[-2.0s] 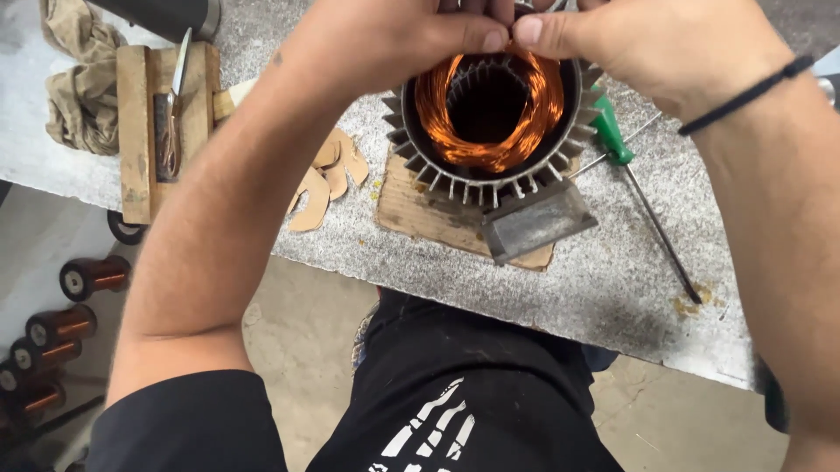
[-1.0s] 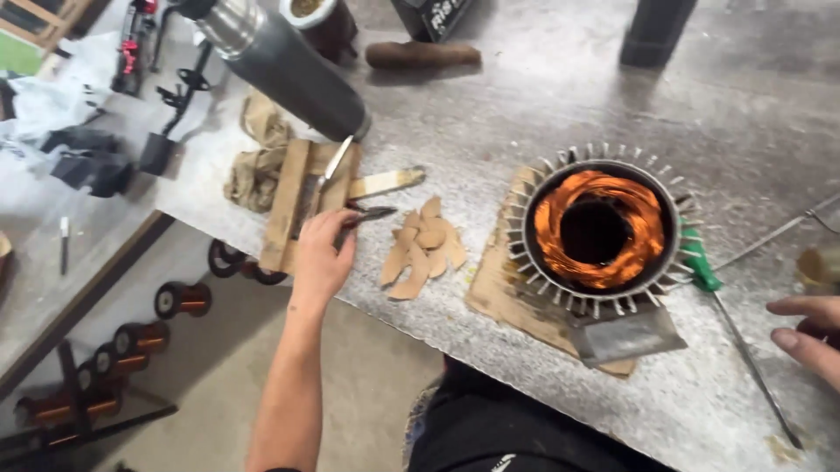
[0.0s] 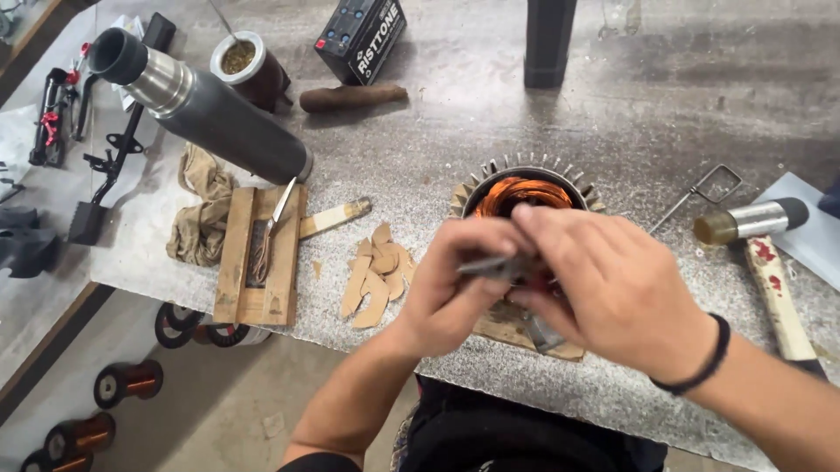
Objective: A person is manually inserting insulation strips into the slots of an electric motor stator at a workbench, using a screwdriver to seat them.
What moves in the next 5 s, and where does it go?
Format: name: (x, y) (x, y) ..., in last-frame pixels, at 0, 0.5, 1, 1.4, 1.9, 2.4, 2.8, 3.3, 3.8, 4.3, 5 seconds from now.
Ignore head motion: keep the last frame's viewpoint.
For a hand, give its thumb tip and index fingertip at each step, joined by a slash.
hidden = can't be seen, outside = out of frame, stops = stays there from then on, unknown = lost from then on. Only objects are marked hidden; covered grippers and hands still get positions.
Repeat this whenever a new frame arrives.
red-handled needle-nose pliers: (509, 267) (563, 226) (554, 220) (558, 221) (557, 218) (551, 213) (557, 221) (557, 220) (558, 217) (567, 237) (547, 214)
left hand: (498, 276)/(502, 253) (498, 228)/(510, 153) (492, 228)/(503, 171) stops
right hand: (515, 294)/(525, 215) (584, 236)/(613, 248) (569, 216)/(605, 243) (563, 218)/(607, 240) (584, 221)/(592, 243) (573, 215)/(587, 233) (569, 222)/(600, 239) (560, 221)/(594, 229) (564, 219)/(600, 235) (569, 243)/(616, 259) (567, 216)/(604, 225)

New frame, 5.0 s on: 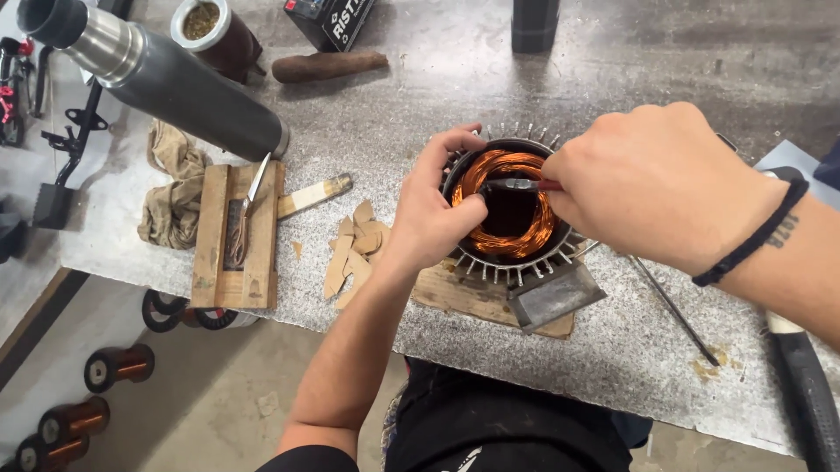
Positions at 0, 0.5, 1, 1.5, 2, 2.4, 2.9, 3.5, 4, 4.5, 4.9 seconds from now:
red-handled needle-nose pliers: (525, 185) (530, 191) (550, 183) (536, 176) (533, 176) (550, 164) (582, 151) (588, 157) (572, 155) (542, 149) (534, 153)
left hand: (472, 205)/(484, 147) (472, 202)/(481, 148) (471, 203)/(491, 139) (467, 203)/(487, 152) (466, 201)/(485, 153) (465, 202)/(483, 153) (469, 196)/(490, 150) (486, 147)/(490, 162) (477, 152)/(474, 158) (472, 175)/(490, 127) (462, 164)/(485, 128)
right hand: (550, 189)/(588, 198) (533, 207)/(567, 191) (561, 194)/(601, 196) (550, 180)/(594, 194) (533, 193)/(593, 188) (554, 178)/(610, 179) (584, 169)/(606, 158) (626, 156)/(608, 143) (610, 140)/(598, 132) (575, 116)/(558, 112) (561, 128)/(547, 106)

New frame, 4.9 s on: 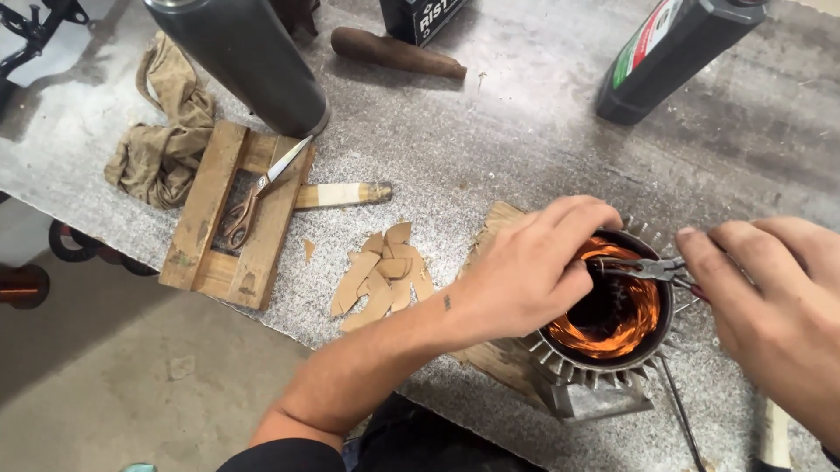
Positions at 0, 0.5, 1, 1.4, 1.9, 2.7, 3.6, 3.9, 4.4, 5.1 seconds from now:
red-handled needle-nose pliers: (656, 269) (669, 262) (668, 280) (660, 287) (677, 298) (679, 299) (703, 275) (714, 275) (688, 285) (678, 287)
left hand: (582, 259)/(615, 227) (579, 259)/(612, 212) (574, 240)/(604, 190) (574, 243)/(595, 182) (563, 241)/(595, 191) (563, 241)/(593, 198) (560, 253)/(585, 211) stops
right hand: (700, 258)/(690, 228) (723, 264)/(706, 221) (698, 283)/(693, 250) (743, 273)/(732, 280) (772, 302)/(756, 316) (766, 292)/(745, 282) (687, 288)/(689, 293) (716, 298)/(727, 264) (758, 294)/(715, 245) (749, 277)/(726, 281)

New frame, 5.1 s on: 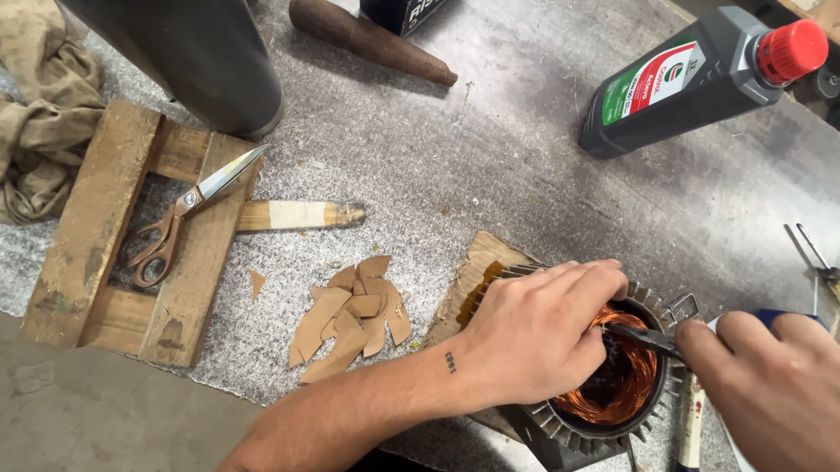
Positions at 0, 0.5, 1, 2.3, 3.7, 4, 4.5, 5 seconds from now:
red-handled needle-nose pliers: (659, 342) (721, 360) (704, 457) hidden hidden hidden (642, 391) (668, 377)
left hand: (590, 331)/(615, 286) (598, 341)/(636, 323) (573, 246)/(539, 226) (669, 349)/(658, 336) (656, 333)/(656, 332) (675, 355)/(661, 336) (662, 346)/(657, 336) (647, 334)/(651, 330)
right hand: (724, 342)/(704, 343) (715, 386)/(700, 370) (674, 450)/(643, 450) (682, 417)/(683, 390) (681, 388)/(674, 368) (621, 409)/(653, 379) (643, 404)/(657, 377) (660, 384)/(677, 381)

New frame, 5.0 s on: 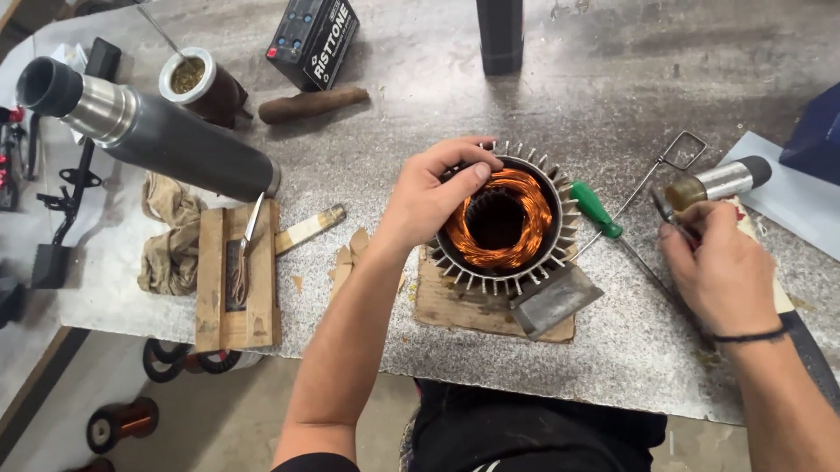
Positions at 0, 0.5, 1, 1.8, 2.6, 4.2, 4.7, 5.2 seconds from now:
red-handled needle-nose pliers: (675, 222) (551, 214) (518, 207) (511, 181) hidden hidden hidden hidden
left hand: (486, 171)/(497, 168) (465, 196)/(492, 172) (463, 200)/(477, 177) (463, 208)/(486, 172) (461, 206)/(481, 170) (457, 204)/(474, 175) stops
right hand: (664, 232)/(692, 222) (558, 236)/(579, 231) (511, 213)/(558, 212) (516, 193)/(544, 173) (622, 190)/(645, 180) unknown

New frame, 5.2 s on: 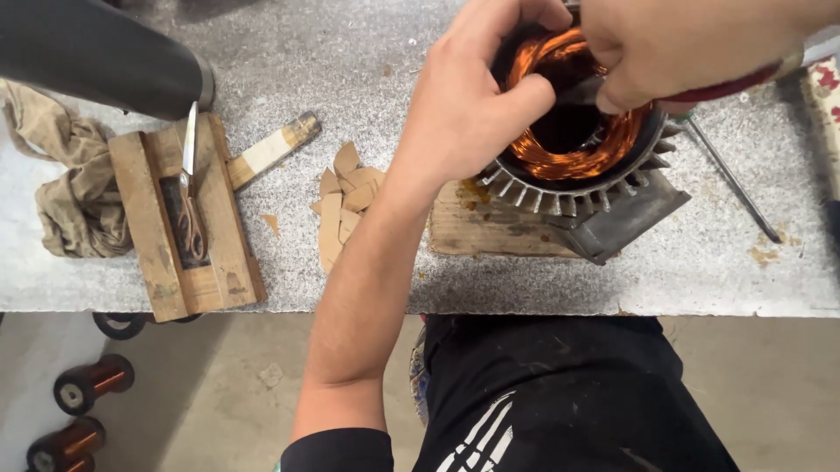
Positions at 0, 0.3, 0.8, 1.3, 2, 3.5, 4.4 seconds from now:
red-handled needle-nose pliers: hidden (589, 68) (585, 71) (583, 69) (639, 117) (613, 71) (611, 61)
left hand: (530, 92)/(559, 34) (526, 56)/(564, 29) (522, 60)/(570, 34) (524, 61)/(568, 34) (536, 53)/(563, 36) (542, 49)/(577, 29) (533, 44)/(561, 28)

